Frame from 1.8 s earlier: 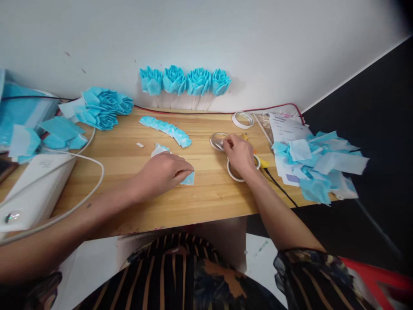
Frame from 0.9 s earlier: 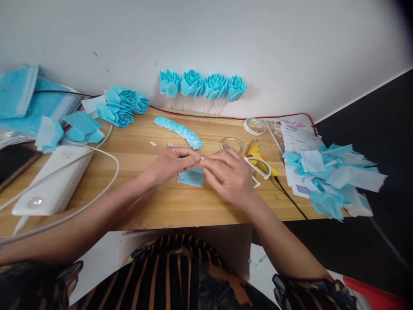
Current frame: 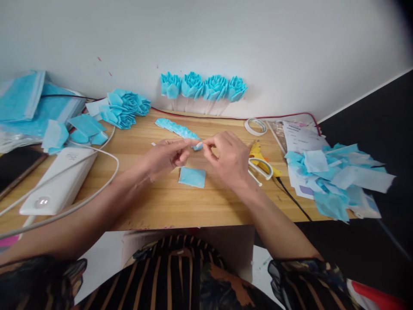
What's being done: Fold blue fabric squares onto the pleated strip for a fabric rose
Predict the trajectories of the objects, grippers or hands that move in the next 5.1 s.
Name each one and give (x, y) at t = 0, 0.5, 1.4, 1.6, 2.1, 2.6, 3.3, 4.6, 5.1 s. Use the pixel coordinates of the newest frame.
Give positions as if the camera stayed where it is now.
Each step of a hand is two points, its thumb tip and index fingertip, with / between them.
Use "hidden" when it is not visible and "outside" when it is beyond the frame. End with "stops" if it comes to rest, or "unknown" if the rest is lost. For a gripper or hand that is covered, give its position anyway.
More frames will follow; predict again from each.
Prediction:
pleated blue fabric strip: (179, 129) (179, 129) (185, 135) (184, 136) (182, 133) stops
small white tape piece: (200, 141) (201, 121) (198, 113) (195, 116) (198, 140) (190, 141) (188, 140) hidden hidden
left hand: (193, 139)/(196, 148) (182, 131)/(178, 140) (191, 144)/(193, 151) (191, 149)/(190, 153) (186, 143)/(187, 146) (186, 143)/(188, 146) (191, 140)/(188, 148) (187, 138)/(181, 144) (187, 137)/(180, 143)
right hand: (210, 141)/(207, 149) (204, 139)/(200, 122) (199, 141)/(200, 115) (199, 142)/(197, 117) (199, 137)/(201, 141) (192, 143)/(197, 145) (192, 139)/(198, 143) (209, 128)/(207, 136) (195, 139)/(196, 122)

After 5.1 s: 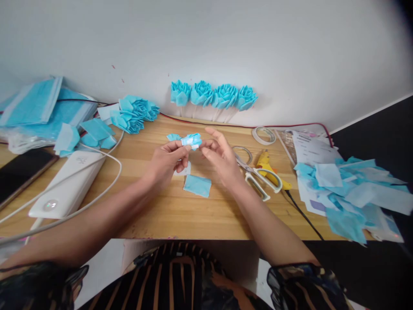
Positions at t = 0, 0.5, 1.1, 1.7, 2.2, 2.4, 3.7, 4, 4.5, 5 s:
pleated blue fabric strip: (188, 140) (189, 141) (191, 144) stops
left hand: (195, 147)/(188, 152) (196, 149)/(189, 155) (197, 151)/(192, 157) (196, 152)/(198, 151) (196, 152)/(192, 156) stops
right hand: (203, 148)/(205, 131) (203, 147)/(207, 137) (198, 151)/(203, 128) (200, 151)/(202, 128) (203, 149)/(206, 127) (203, 149)/(204, 128) (201, 152)/(199, 157) (201, 151)/(198, 155) stops

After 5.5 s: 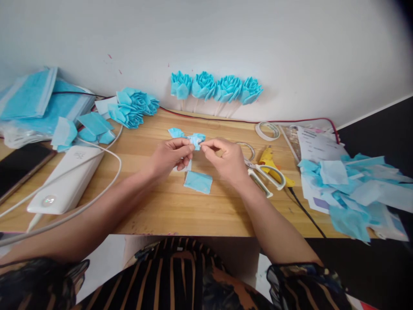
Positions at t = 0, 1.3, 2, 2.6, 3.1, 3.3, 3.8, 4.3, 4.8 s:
pleated blue fabric strip: (193, 139) (196, 143) (195, 142) (172, 153) (183, 166) (183, 166) (186, 163) (180, 169) (270, 138)
blue and white fabric square: (183, 167) (183, 167) (183, 167) (183, 167) (183, 167) (183, 167) (183, 167) (183, 167) (173, 169)
left hand: (197, 149)/(191, 153) (171, 127)/(169, 133) (174, 116)/(178, 115) (181, 137)/(182, 134) (193, 134)/(197, 124) (200, 128)/(198, 129) (147, 154)/(142, 161) (173, 160)/(179, 154) (170, 158)/(180, 151)
right hand: (204, 147)/(198, 150) (216, 154)/(216, 121) (216, 142)/(212, 143) (183, 138)/(181, 140) (207, 132)/(205, 121) (199, 128)/(197, 109) (202, 147)/(200, 145) (195, 147)/(198, 141) (280, 89)/(290, 67)

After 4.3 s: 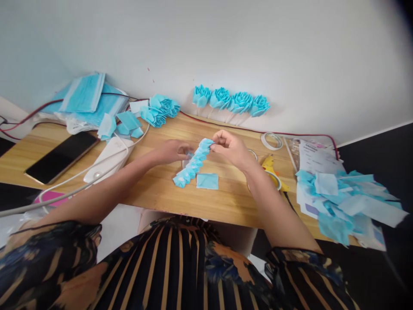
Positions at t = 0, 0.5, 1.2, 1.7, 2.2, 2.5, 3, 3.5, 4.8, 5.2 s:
pleated blue fabric strip: (195, 164) (268, 148) (215, 145) (215, 145) (215, 145) (215, 145) (215, 145) (216, 146) (214, 137) (205, 128)
blue and white fabric square: (187, 161) (189, 164) (194, 165) stops
left hand: (189, 156)/(194, 152) (186, 155)/(194, 150) (174, 147)/(185, 144) (170, 151)/(176, 140) (192, 156)/(200, 145) (197, 170)/(205, 163) (196, 125)/(194, 128) (195, 129)/(193, 131) (194, 121)/(198, 115) (203, 164)/(203, 164)
right hand: (210, 148)/(213, 143) (278, 116)/(286, 102) (218, 131)/(209, 121) (238, 175)/(230, 164) (201, 164)/(206, 168) (211, 173)/(211, 184) (233, 177)/(233, 187) (223, 168)/(228, 150) (220, 160)/(216, 162) (208, 172)/(208, 170)

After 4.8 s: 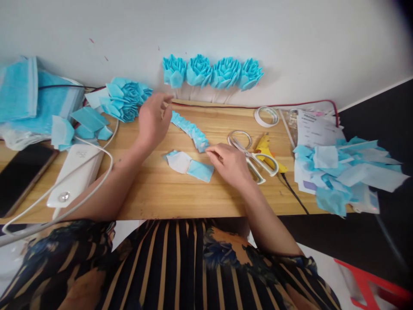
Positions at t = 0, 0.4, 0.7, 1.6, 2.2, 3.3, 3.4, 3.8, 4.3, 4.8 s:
pleated blue fabric strip: (191, 130) (176, 121) stops
blue and white fabric square: (179, 161) (181, 165) (178, 154) (193, 135) (194, 143) (190, 141) (190, 141) (195, 138) (198, 137) (194, 137)
left hand: (170, 109)/(174, 100) (188, 161)/(189, 161) (173, 157)/(174, 159) (180, 132)/(187, 149) (194, 151)/(185, 160) (192, 149)/(183, 158) (191, 146)/(181, 158) (177, 132)/(180, 149) (193, 150)/(190, 154) (193, 149)/(181, 158)
right hand: (208, 152)/(205, 154) (196, 167)/(197, 165) (203, 165)/(200, 164) (200, 130)/(202, 141) (200, 136)/(200, 143) (196, 139)/(195, 144) (197, 138)/(196, 145) (203, 134)/(201, 141) stops

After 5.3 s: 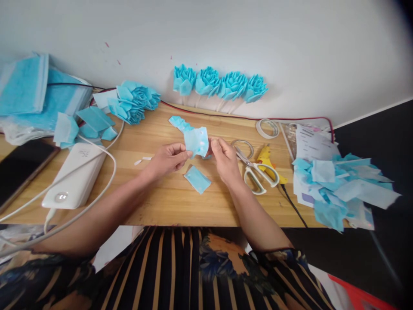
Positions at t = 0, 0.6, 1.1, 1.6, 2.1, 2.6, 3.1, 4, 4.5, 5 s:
blue and white fabric square: (196, 141) (194, 140) (195, 141) (198, 142) (196, 150) (198, 160) (199, 155) (200, 143) (195, 148) (197, 150)
left hand: (196, 154)/(185, 159) (194, 152)/(183, 158) (192, 153)/(180, 158) (181, 132)/(185, 141) (188, 149)/(187, 131) (194, 154)/(194, 138) (199, 153)/(196, 155) (201, 154)/(202, 140) (191, 148)/(193, 137) (188, 139)/(192, 134)
right hand: (211, 140)/(203, 145) (199, 150)/(199, 137) (201, 150)/(201, 131) (205, 148)/(206, 124) (209, 147)/(194, 135) (199, 150)/(198, 153) (204, 146)/(205, 152) (206, 143)/(199, 141) (206, 145)/(209, 126) (201, 148)/(205, 131)

